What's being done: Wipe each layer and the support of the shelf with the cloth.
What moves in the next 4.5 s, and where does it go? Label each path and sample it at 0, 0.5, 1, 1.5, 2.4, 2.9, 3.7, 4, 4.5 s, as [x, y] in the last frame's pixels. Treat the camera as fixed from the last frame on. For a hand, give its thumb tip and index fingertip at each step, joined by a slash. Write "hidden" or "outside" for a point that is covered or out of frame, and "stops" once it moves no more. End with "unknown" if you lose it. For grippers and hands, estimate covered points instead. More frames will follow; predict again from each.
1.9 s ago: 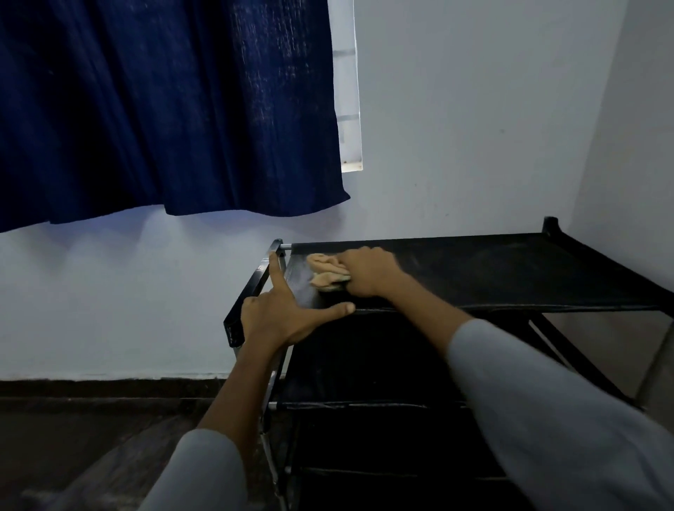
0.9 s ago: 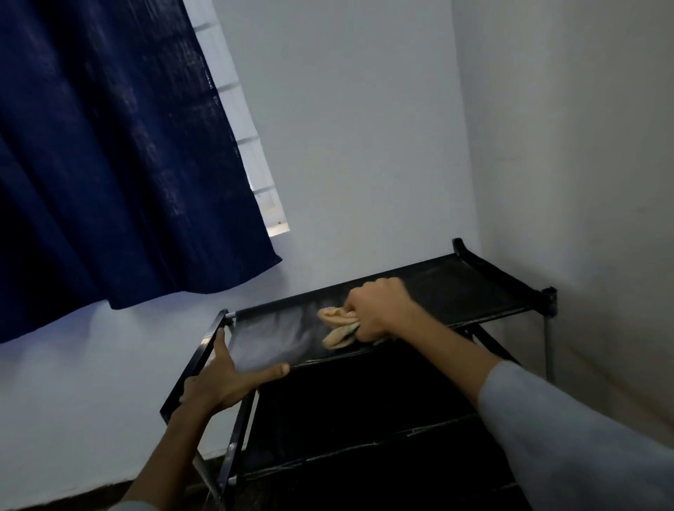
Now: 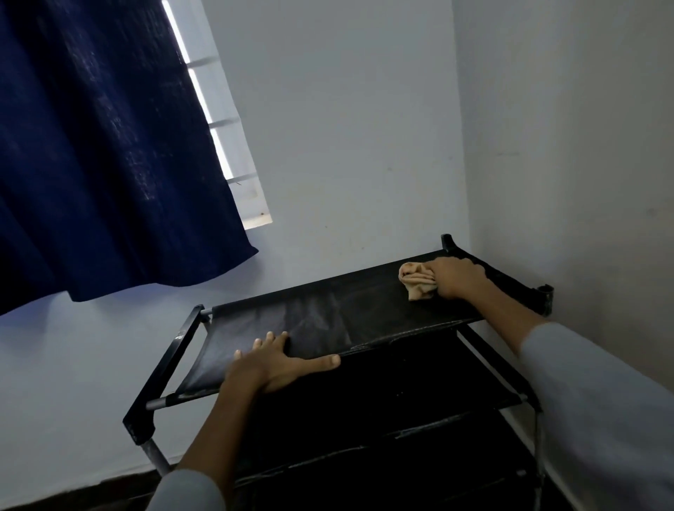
pale yellow cloth: [418, 280] [290, 335] [419, 268] [446, 300] [391, 316] [424, 277] [321, 326] [439, 283] [396, 299]
left hand: [330, 362]/[288, 331] [330, 355]/[309, 333] [330, 353]/[284, 330] [327, 355]/[278, 328] [324, 356]/[277, 331] [325, 354]/[276, 323] [327, 355]/[279, 326] [331, 356]/[279, 329] [333, 355]/[278, 320]
right hand: [435, 281]/[429, 279] [306, 331]/[296, 319] [433, 268]/[430, 265] [477, 300]/[461, 303] [420, 309]/[399, 316] [437, 287]/[443, 276] [339, 320]/[333, 308] [461, 286]/[457, 285] [341, 306]/[341, 285]

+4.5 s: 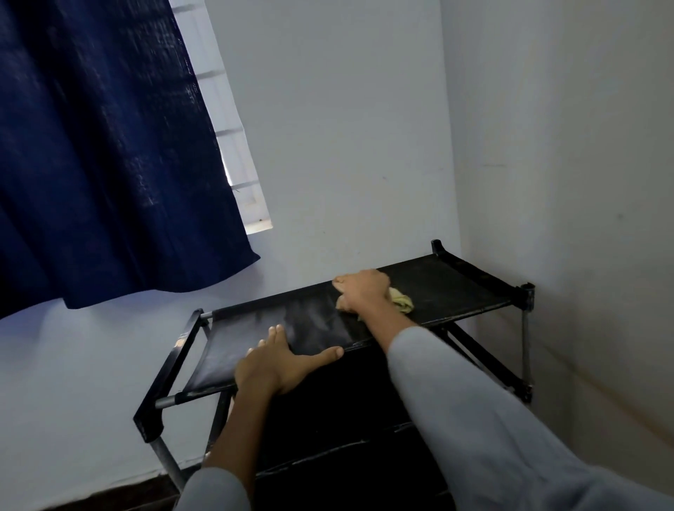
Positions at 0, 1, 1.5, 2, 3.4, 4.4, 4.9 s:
pale yellow cloth: [394, 300] [335, 400] [314, 400] [263, 445] [252, 459] [330, 382] [324, 418]
left hand: [339, 352]/[282, 321] [308, 466]/[255, 419] [283, 462]/[218, 423] [282, 466]/[212, 408] [277, 478]/[216, 409] [308, 464]/[251, 418] [305, 464]/[236, 418]
right hand: [343, 307]/[341, 288] [340, 380]/[318, 382] [316, 405]/[306, 382] [277, 464]/[269, 432] [243, 464]/[241, 449] [332, 376]/[335, 376] [330, 415]/[319, 402]

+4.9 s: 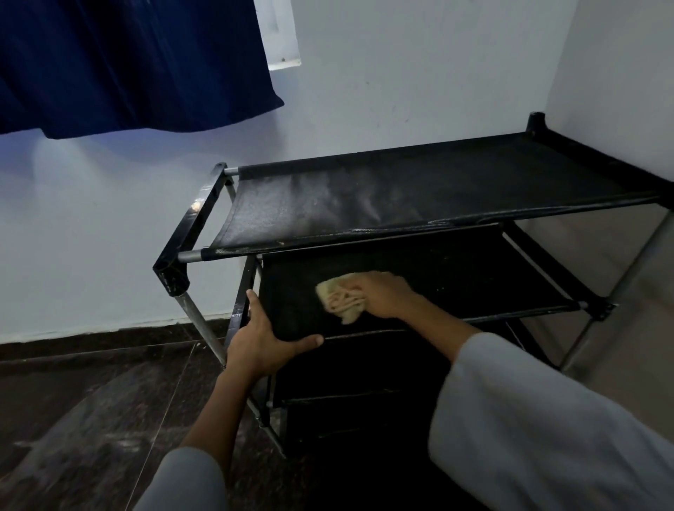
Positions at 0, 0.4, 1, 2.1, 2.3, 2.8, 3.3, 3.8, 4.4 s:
pale yellow cloth: [341, 298] [372, 286] [407, 302] [425, 285] [480, 274] [314, 303] [410, 289] [361, 290] [449, 263]
right hand: [349, 296]/[338, 282] [382, 292]/[379, 279] [417, 306]/[401, 295] [433, 284]/[427, 274] [492, 278]/[492, 273] [322, 310]/[324, 295] [419, 267]/[438, 248] [332, 301]/[339, 294] [436, 275]/[443, 261]

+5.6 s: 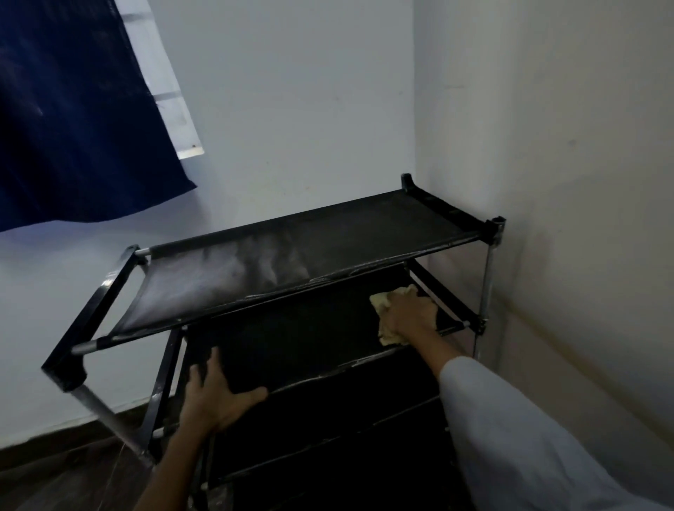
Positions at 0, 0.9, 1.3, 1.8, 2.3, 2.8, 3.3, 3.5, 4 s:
pale yellow cloth: [392, 314] [367, 293] [354, 289] [433, 321] [402, 288] [437, 329] [333, 361] [403, 331] [334, 358]
left hand: [271, 388]/[214, 343] [356, 358]/[305, 326] [358, 360]/[306, 326] [357, 358]/[304, 326] [358, 359]/[303, 325] [360, 359]/[303, 326] [345, 361]/[301, 327] [359, 360]/[303, 330] [354, 359]/[303, 318]
right hand: [382, 312]/[394, 298] [359, 294]/[366, 297] [359, 298]/[362, 294] [424, 315]/[443, 308] [388, 268]/[399, 248] [418, 325]/[430, 317] [312, 349]/[329, 344] [385, 317]/[405, 310] [316, 342]/[334, 338]

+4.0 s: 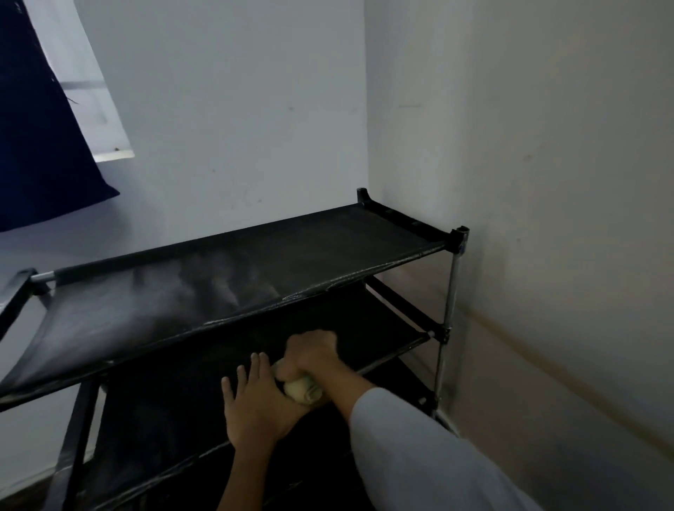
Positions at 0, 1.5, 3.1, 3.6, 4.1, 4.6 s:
pale yellow cloth: [300, 388] [325, 487] [162, 463] outside [208, 450] [195, 509]
left hand: [327, 387]/[262, 345] outside outside outside outside outside/[178, 509]
right hand: [279, 372]/[298, 365] [289, 482]/[292, 477] [168, 456]/[163, 454] outside/[169, 506] [202, 453]/[201, 437] [198, 501]/[170, 492]

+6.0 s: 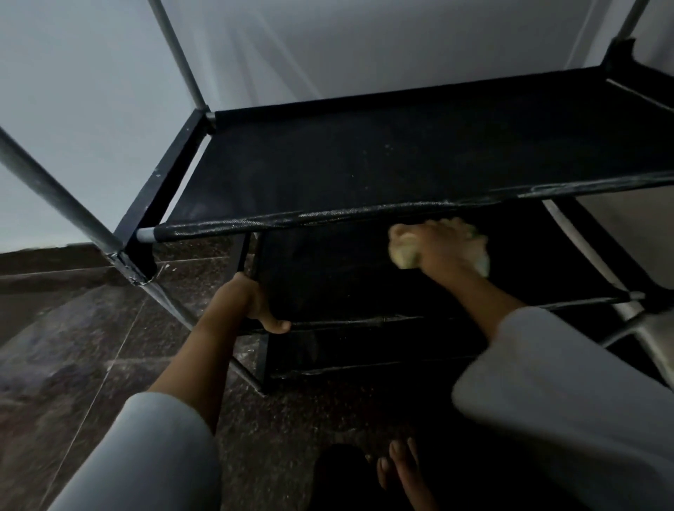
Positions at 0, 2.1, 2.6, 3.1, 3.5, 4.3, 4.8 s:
pale yellow cloth: [421, 251] [351, 238] [416, 282] [331, 263] [447, 288] [419, 261] [306, 296]
left hand: [288, 326]/[274, 298] [279, 328]/[265, 295] [285, 318]/[255, 285] [280, 327]/[253, 282] [289, 326]/[247, 293] [294, 314]/[249, 298] [278, 327]/[248, 291]
right hand: [407, 248]/[408, 245] [323, 248]/[325, 240] [395, 295]/[372, 292] [309, 282]/[295, 267] [444, 305]/[430, 305] [429, 280]/[433, 249] [320, 309]/[303, 273]

